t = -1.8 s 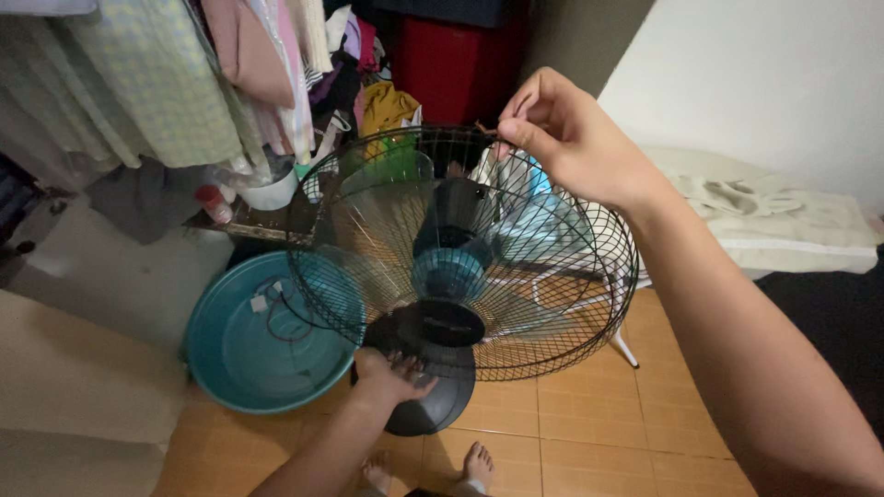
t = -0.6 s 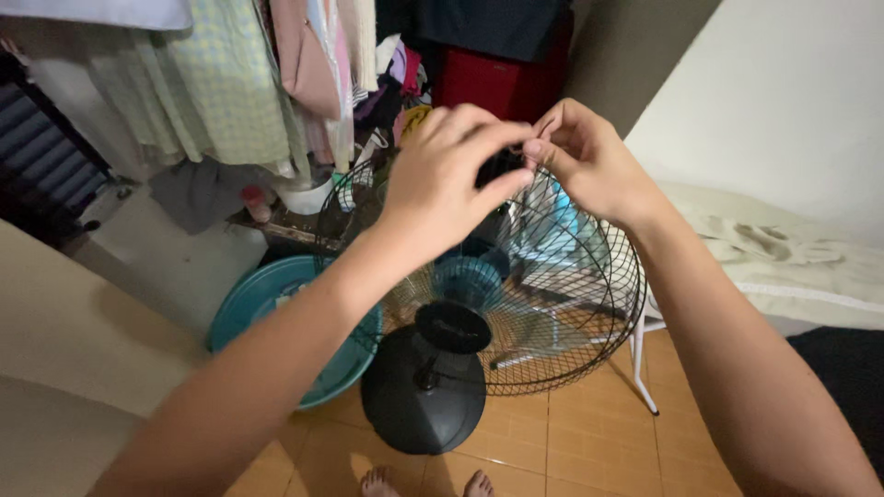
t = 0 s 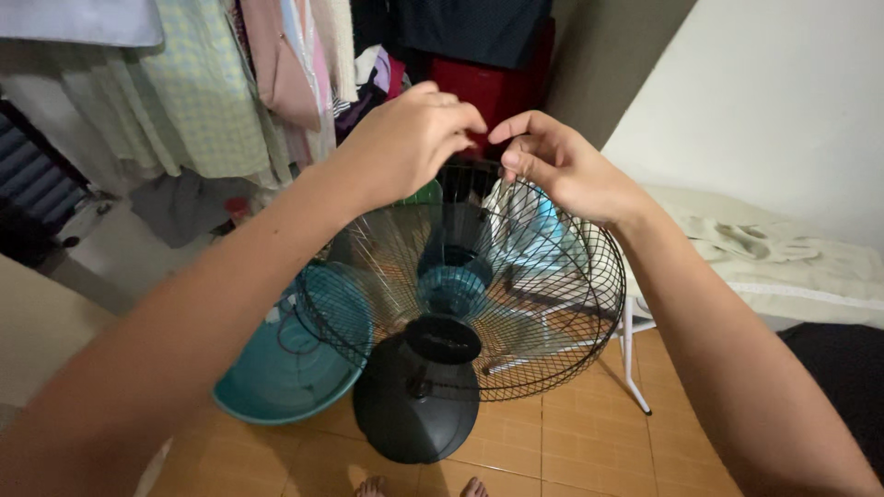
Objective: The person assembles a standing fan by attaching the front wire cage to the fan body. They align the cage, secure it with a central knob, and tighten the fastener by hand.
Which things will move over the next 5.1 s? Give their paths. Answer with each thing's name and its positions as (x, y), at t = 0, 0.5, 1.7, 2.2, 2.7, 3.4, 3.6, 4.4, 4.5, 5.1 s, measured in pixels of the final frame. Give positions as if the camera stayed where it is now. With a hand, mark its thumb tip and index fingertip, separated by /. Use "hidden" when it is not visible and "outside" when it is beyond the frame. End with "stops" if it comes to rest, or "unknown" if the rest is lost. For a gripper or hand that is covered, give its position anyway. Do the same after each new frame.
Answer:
brown twist tie: hidden hidden hidden hidden (487, 165) hidden hidden (481, 148) (480, 147) hidden
left hand: (464, 141)/(469, 131) (467, 119)/(471, 107) (484, 132)/(477, 128) (482, 148)/(477, 148) (475, 147)/(473, 143) (505, 202)/(471, 150) (496, 166)/(474, 146) (490, 130)/(490, 108) (493, 127)/(491, 102) (478, 173)/(512, 143)
right hand: (500, 158)/(492, 140) (505, 156)/(498, 136) (504, 152)/(507, 143) (504, 155)/(508, 144) (501, 158)/(490, 158) (503, 154)/(495, 158) (502, 153)/(493, 162) (495, 157)/(488, 159) stops

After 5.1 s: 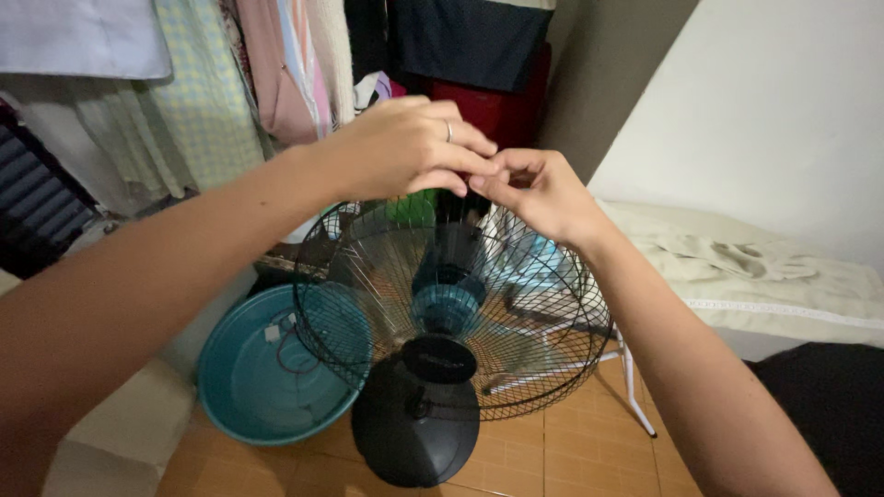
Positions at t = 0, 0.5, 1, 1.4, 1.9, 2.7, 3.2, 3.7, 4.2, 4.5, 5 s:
left hand: (464, 196)/(495, 168) (447, 178)/(466, 177) (474, 179)/(449, 177) (465, 178)/(471, 146) (450, 168)/(468, 169) (461, 157)/(432, 177) (452, 189)/(469, 160) (466, 185)/(476, 174) (463, 175)/(453, 163) (464, 170)/(444, 188) (467, 187)/(472, 173)

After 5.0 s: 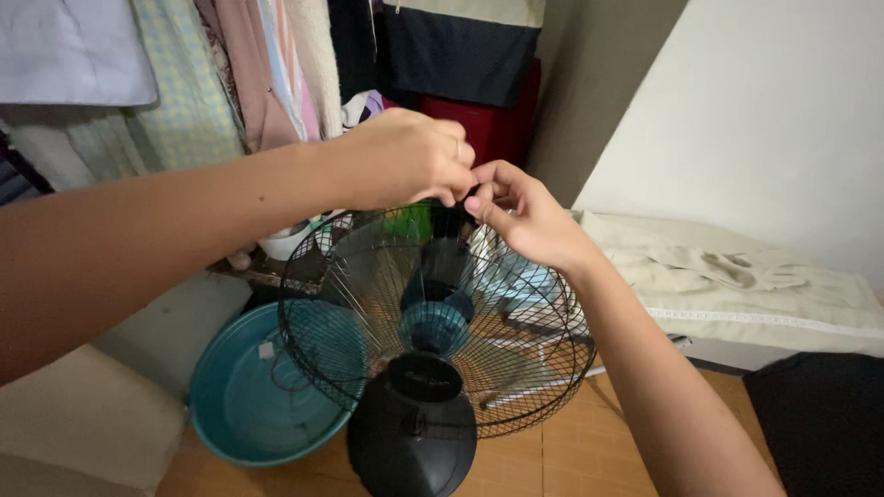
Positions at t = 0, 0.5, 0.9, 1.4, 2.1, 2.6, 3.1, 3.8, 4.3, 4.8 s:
standing fan with black wire cage: (437, 326) (434, 325) (433, 327) (436, 326) (429, 328) (433, 325) (437, 324) (445, 319) (404, 326) (348, 339)
left hand: (447, 209)/(452, 194) (447, 195)/(451, 184) (439, 188)/(408, 205) (441, 219)/(435, 201) (416, 203)/(424, 187) (260, 356)/(270, 360) (323, 391)/(367, 385) (332, 389)/(371, 387) (321, 388)/(365, 392) (311, 394)/(339, 396)
right hand: (467, 203)/(466, 191) (465, 200)/(462, 191) (465, 207)/(459, 192) (469, 200)/(465, 190) (469, 202)/(467, 184) (469, 203)/(470, 192) (471, 208)/(467, 204) (585, 186)/(554, 197) (656, 294)/(655, 292) (603, 287)/(607, 273)

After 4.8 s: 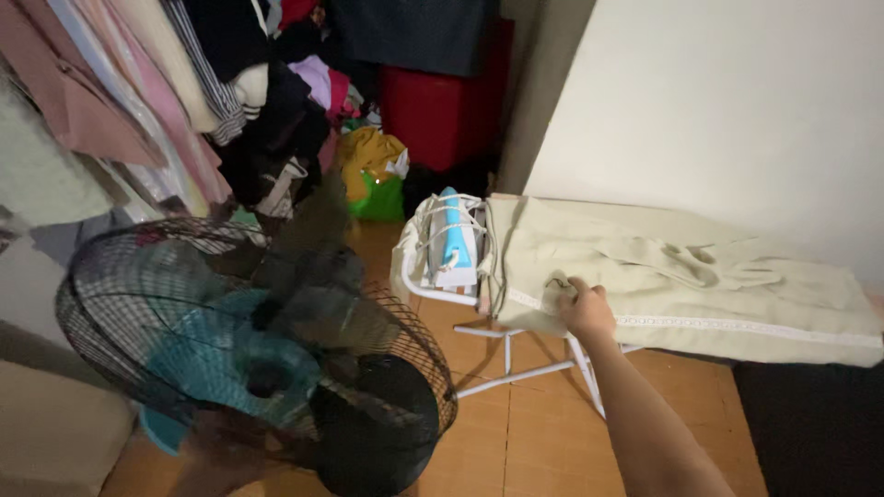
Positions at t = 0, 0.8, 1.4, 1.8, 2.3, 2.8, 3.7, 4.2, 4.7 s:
standing fan with black wire cage: (260, 352) (207, 333) (207, 333) (207, 333) (248, 351) (340, 324) (359, 312) (361, 319) (364, 324)
dark twist tie: (557, 283) (581, 278) (626, 271) (598, 300) (315, 473) (321, 451) (324, 440) (324, 450) (321, 454)
left hand: (201, 416)/(242, 416) (599, 267)/(594, 255) (624, 277)/(620, 268) (590, 291)/(590, 291) (309, 460)/(318, 442) outside (309, 447)/(312, 435) (322, 453)/(322, 443) (314, 458)/(315, 452)
right hand: (563, 299)/(571, 282) (586, 275)/(585, 278) (633, 267)/(623, 277) (601, 276)/(588, 291) (490, 393)/(462, 388) (386, 459)/(364, 441) (383, 459)/(351, 444) (382, 458)/(355, 445) (381, 458)/(358, 444)

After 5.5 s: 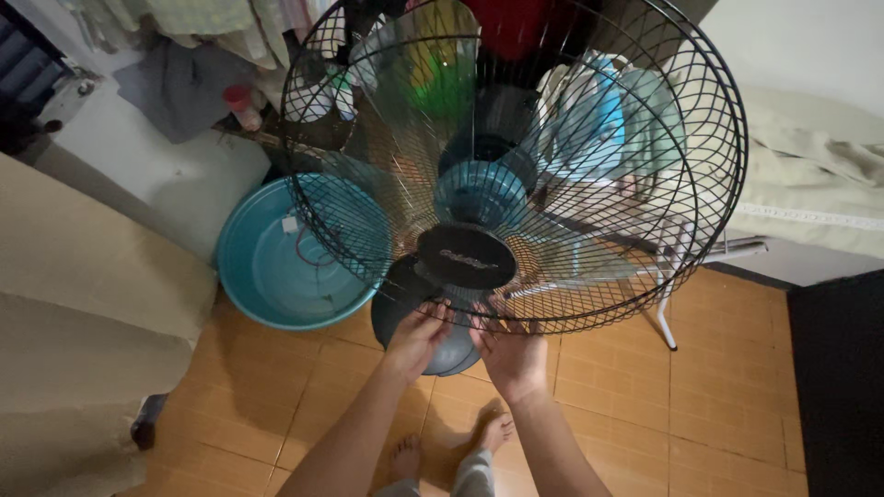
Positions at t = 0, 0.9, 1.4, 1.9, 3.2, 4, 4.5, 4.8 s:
right hand: (524, 311)/(497, 303) (454, 324)/(455, 310) (457, 323)/(451, 309) (468, 318)/(461, 312) (462, 317)/(456, 307) (474, 319)/(461, 310) (471, 321)/(464, 312) (466, 322)/(459, 313)

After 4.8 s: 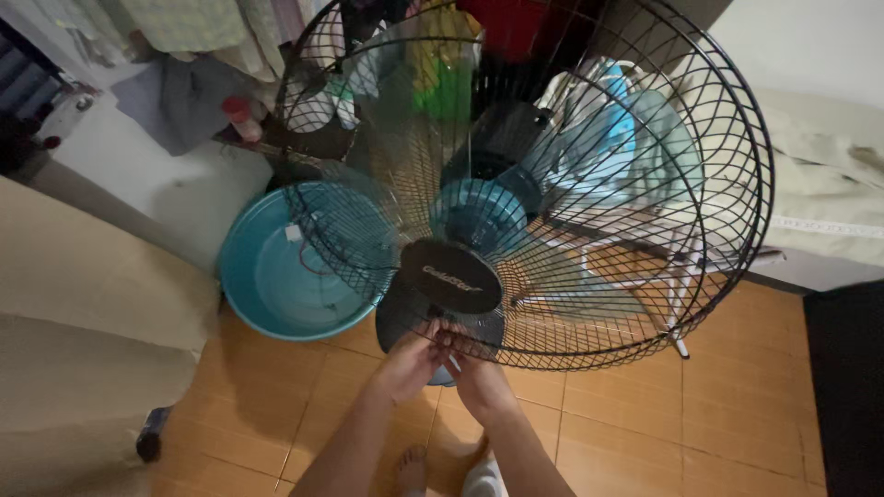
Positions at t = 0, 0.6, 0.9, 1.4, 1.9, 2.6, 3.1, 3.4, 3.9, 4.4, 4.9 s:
standing fan with black wire cage: (507, 204) (513, 205) (508, 205) (516, 203) (517, 203) (518, 191) (534, 190) stops
dark twist tie: (442, 340) (441, 335) (440, 341) (433, 332) (432, 331) (420, 331) (417, 324) (416, 320) (411, 315) stops
left hand: (432, 326)/(444, 326) (435, 324)/(447, 328) (431, 329)/(440, 331) (433, 339)/(436, 331) (433, 333)/(438, 328) (419, 332)/(427, 328) (414, 329)/(421, 323) (415, 329)/(421, 325) (402, 318)/(407, 312) stops
right hand: (463, 339)/(456, 329) (454, 348)/(446, 337) (442, 373)/(439, 356) (434, 350)/(435, 343) (449, 350)/(448, 349) (444, 352)/(441, 352) (441, 350)/(441, 342) (441, 351)/(442, 342) (443, 349)/(447, 340) stops

